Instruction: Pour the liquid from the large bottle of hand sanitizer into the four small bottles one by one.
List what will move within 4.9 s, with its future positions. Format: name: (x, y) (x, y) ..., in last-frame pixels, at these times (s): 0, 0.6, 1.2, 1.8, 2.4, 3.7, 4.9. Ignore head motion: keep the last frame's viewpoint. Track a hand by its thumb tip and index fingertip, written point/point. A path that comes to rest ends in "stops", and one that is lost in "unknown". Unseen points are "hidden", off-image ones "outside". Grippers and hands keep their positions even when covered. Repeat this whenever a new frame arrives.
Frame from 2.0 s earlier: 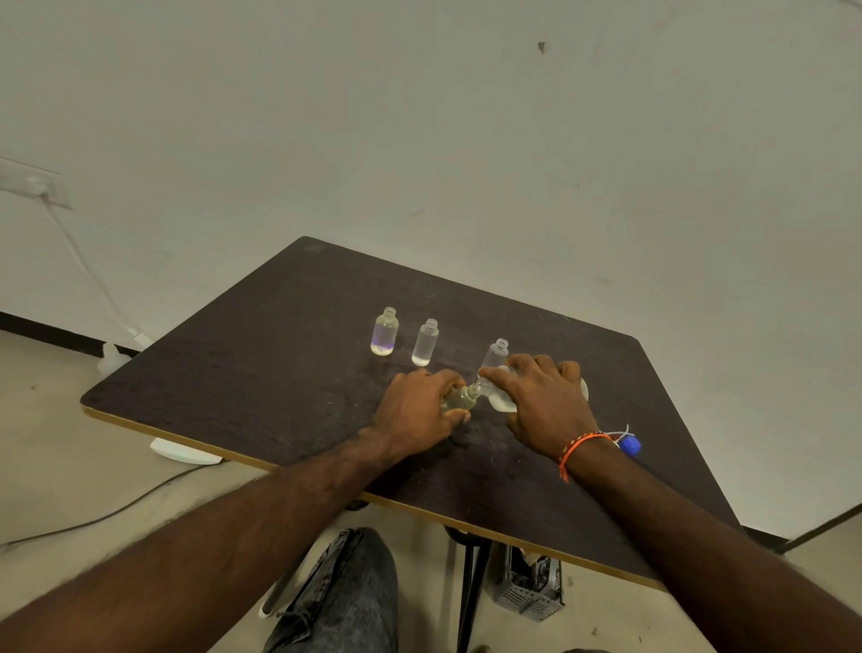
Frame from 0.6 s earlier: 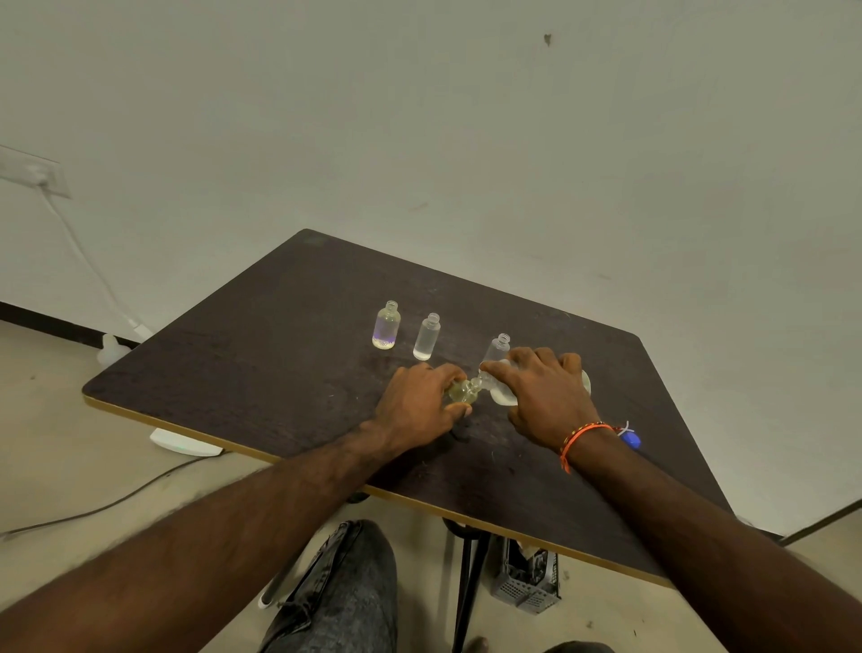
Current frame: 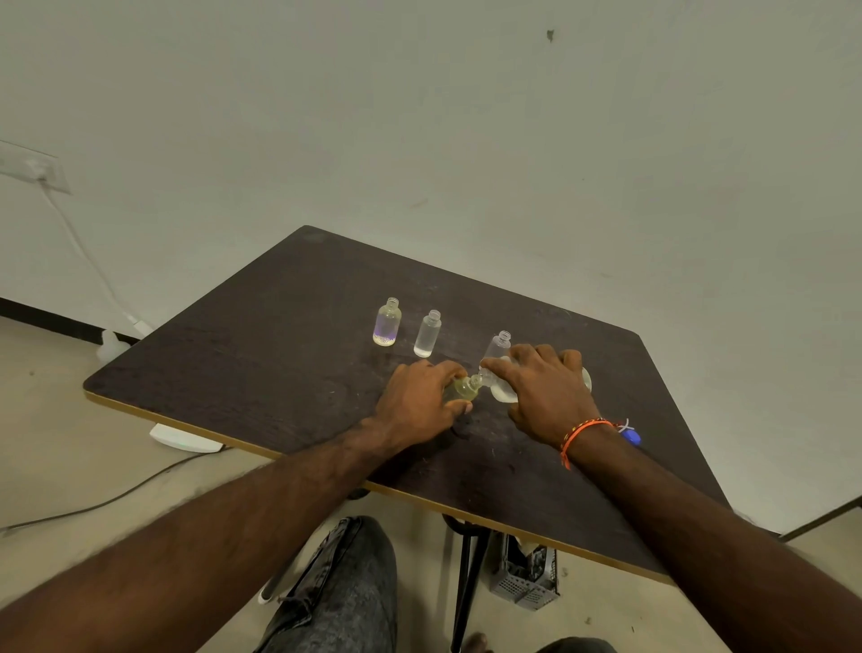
large clear sanitizer bottle with blue label: (510, 385) (509, 384) (511, 386) (516, 391) (531, 396) (532, 396) (513, 395)
small yellowish bottle: (463, 389) (462, 389) (458, 387) (463, 350) stops
small clear bottle with faint purple tint: (498, 350) (498, 350) (498, 350) (498, 350) (498, 350) (460, 394) (464, 393)
left hand: (470, 401)/(461, 368) (470, 401)/(461, 368) (471, 395)/(455, 372) (476, 353)/(463, 343) (488, 350)/(479, 314) (478, 390)/(461, 378) (472, 403)/(467, 368)
right hand: (514, 404)/(490, 357) (510, 401)/(489, 355) (496, 390)/(514, 339) (502, 394)/(527, 348) (518, 395)/(548, 355) (511, 397)/(541, 355) (505, 411)/(495, 361)

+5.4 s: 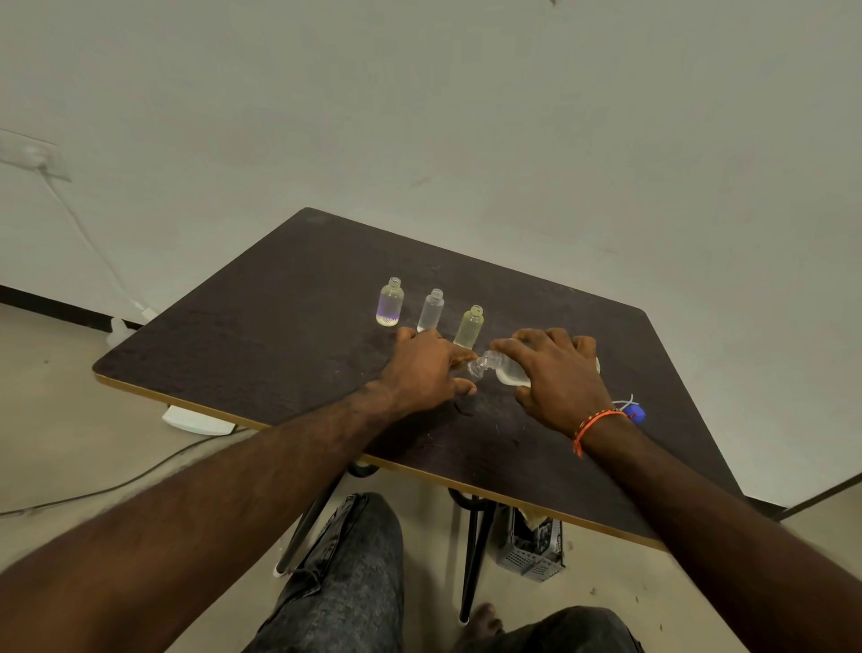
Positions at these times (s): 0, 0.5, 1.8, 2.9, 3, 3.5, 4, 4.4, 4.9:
large clear sanitizer bottle with blue label: (519, 370) (521, 372) (522, 369) (521, 367) (521, 367) (506, 365) (523, 376) (546, 382) (544, 319)
small clear bottle with faint purple tint: (467, 372) (468, 372) (468, 372) (467, 372) (466, 372) (462, 371) (462, 375) (493, 363) (495, 361)
left hand: (476, 381)/(472, 346) (477, 382)/(473, 348) (477, 383)/(472, 348) (474, 381)/(471, 348) (474, 380)/(470, 346) (471, 378)/(464, 346) (475, 377)/(459, 354) (506, 364)/(490, 347) (506, 361)/(493, 346)
right hand: (514, 389)/(500, 342) (516, 387)/(503, 340) (521, 387)/(502, 340) (521, 384)/(500, 338) (519, 383)/(499, 337) (497, 377)/(502, 331) (505, 374)/(543, 333) (529, 380)/(568, 343) (530, 312)/(565, 288)

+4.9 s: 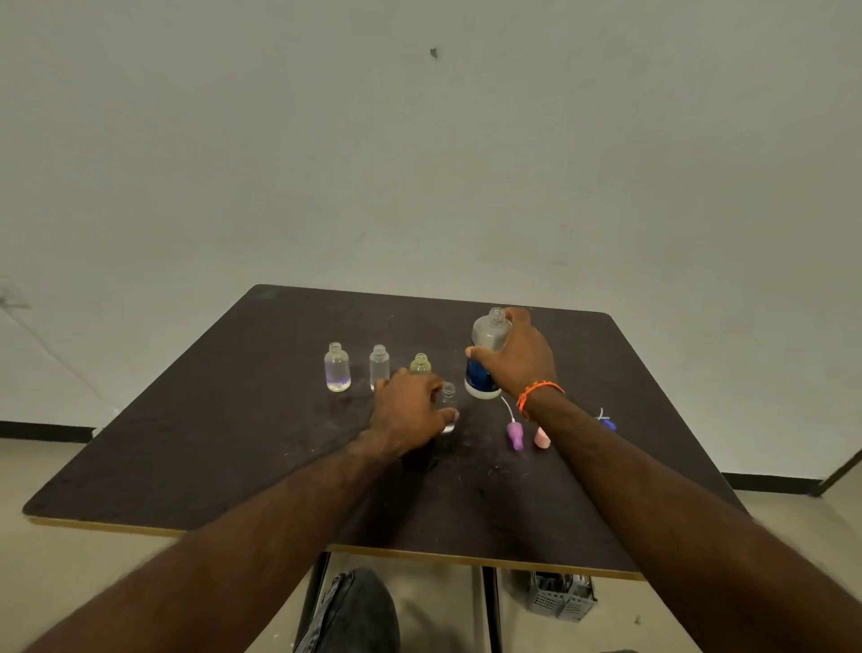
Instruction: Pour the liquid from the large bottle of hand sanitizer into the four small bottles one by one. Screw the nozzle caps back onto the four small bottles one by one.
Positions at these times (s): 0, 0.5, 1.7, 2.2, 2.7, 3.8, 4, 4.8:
small clear bottle with faint purple tint: (446, 407) (448, 407) (441, 422) stops
purple spray nozzle cap: (516, 435) (516, 435) (498, 389) (462, 374) (437, 390) (439, 396) stops
left hand: (456, 405)/(443, 391) (457, 411)/(440, 389) (448, 426)/(432, 416) (446, 430)/(430, 425) (445, 433)/(425, 430) (444, 438)/(424, 434) stops
right hand: (468, 350)/(500, 319) (462, 363)/(501, 328) (489, 389)/(492, 385) (454, 381)/(455, 380) (436, 400)/(439, 404) (432, 406)/(444, 366) (429, 412)/(448, 364) (444, 407)/(446, 391)

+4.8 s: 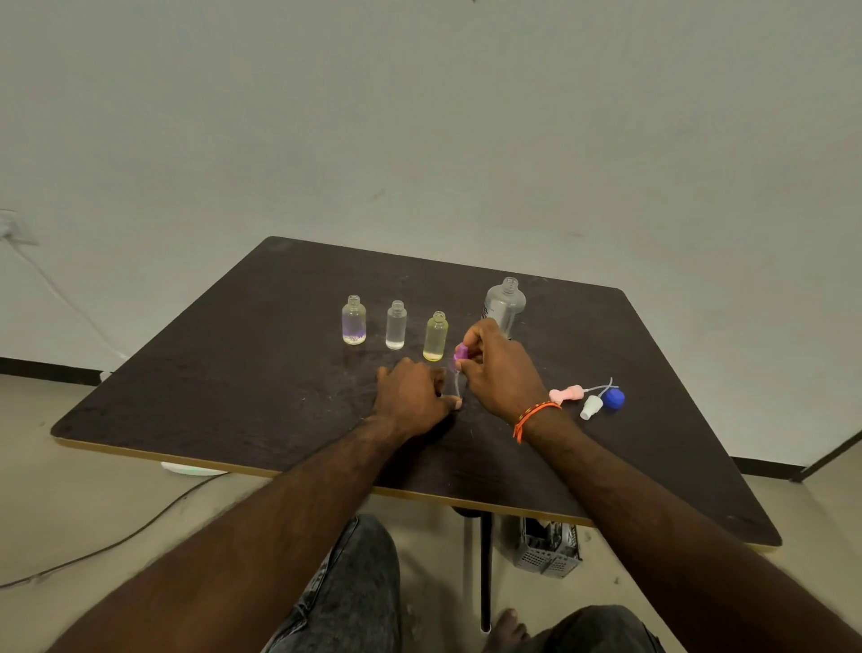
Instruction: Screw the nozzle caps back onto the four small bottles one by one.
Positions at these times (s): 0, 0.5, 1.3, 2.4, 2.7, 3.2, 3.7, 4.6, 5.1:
small yellowish bottle: (435, 337) (435, 337) (435, 337) (439, 330) (461, 355) (501, 387) stops
small clear bottle with faint purple tint: (455, 384) (454, 384) (309, 339) stops
purple spray nozzle cap: (461, 354) (458, 353) (308, 312) stops
light pink round cap: hidden (554, 399) (554, 399) (554, 399) (554, 399) (555, 402) (515, 366) hidden hidden
left hand: (459, 398)/(441, 395) (464, 391)/(445, 384) (317, 344)/(305, 336) (450, 333)/(430, 312) (476, 360)/(459, 339) (516, 394)/(502, 367) (514, 395)/(499, 361) (511, 394)/(495, 376) (511, 395)/(497, 380)
right hand: (463, 363)/(467, 347) (458, 363)/(464, 345) (321, 346)/(315, 314) (513, 376)/(510, 358) (578, 373)/(567, 357) (557, 403)/(546, 391) (512, 367)/(505, 352) (478, 354)/(513, 365) (481, 343)/(515, 372)

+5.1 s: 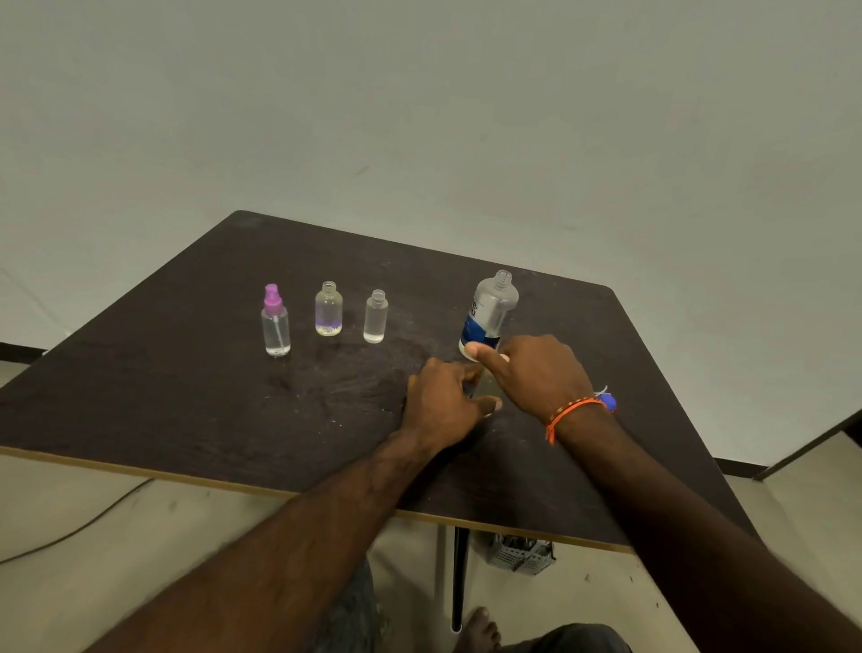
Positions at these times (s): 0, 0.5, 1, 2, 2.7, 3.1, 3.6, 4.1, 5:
small clear bottle: (376, 316) (376, 316) (376, 316) (376, 316) (376, 316) (376, 316) (376, 316) (377, 311) (483, 394)
small yellowish bottle: (488, 389) (486, 391) (488, 392) (390, 388) (260, 349) (254, 337) stops
light pink round cap: hidden (505, 362) (499, 361) (396, 354) (260, 317) (253, 308) stops
left hand: (500, 399)/(485, 382) (499, 400)/(483, 384) (498, 401)/(480, 373) (401, 395)/(388, 383) (274, 362)/(261, 347) (266, 354)/(249, 334) (352, 360)/(334, 323) (390, 317)/(365, 315) (494, 402)/(474, 395)
right hand: (471, 343)/(506, 376) (477, 360)/(502, 355) (482, 359)/(505, 363) (394, 365)/(395, 356) (288, 378)/(277, 350) (292, 375)/(283, 354) (406, 364)/(400, 351) (434, 362)/(429, 349) (561, 404)/(562, 385)

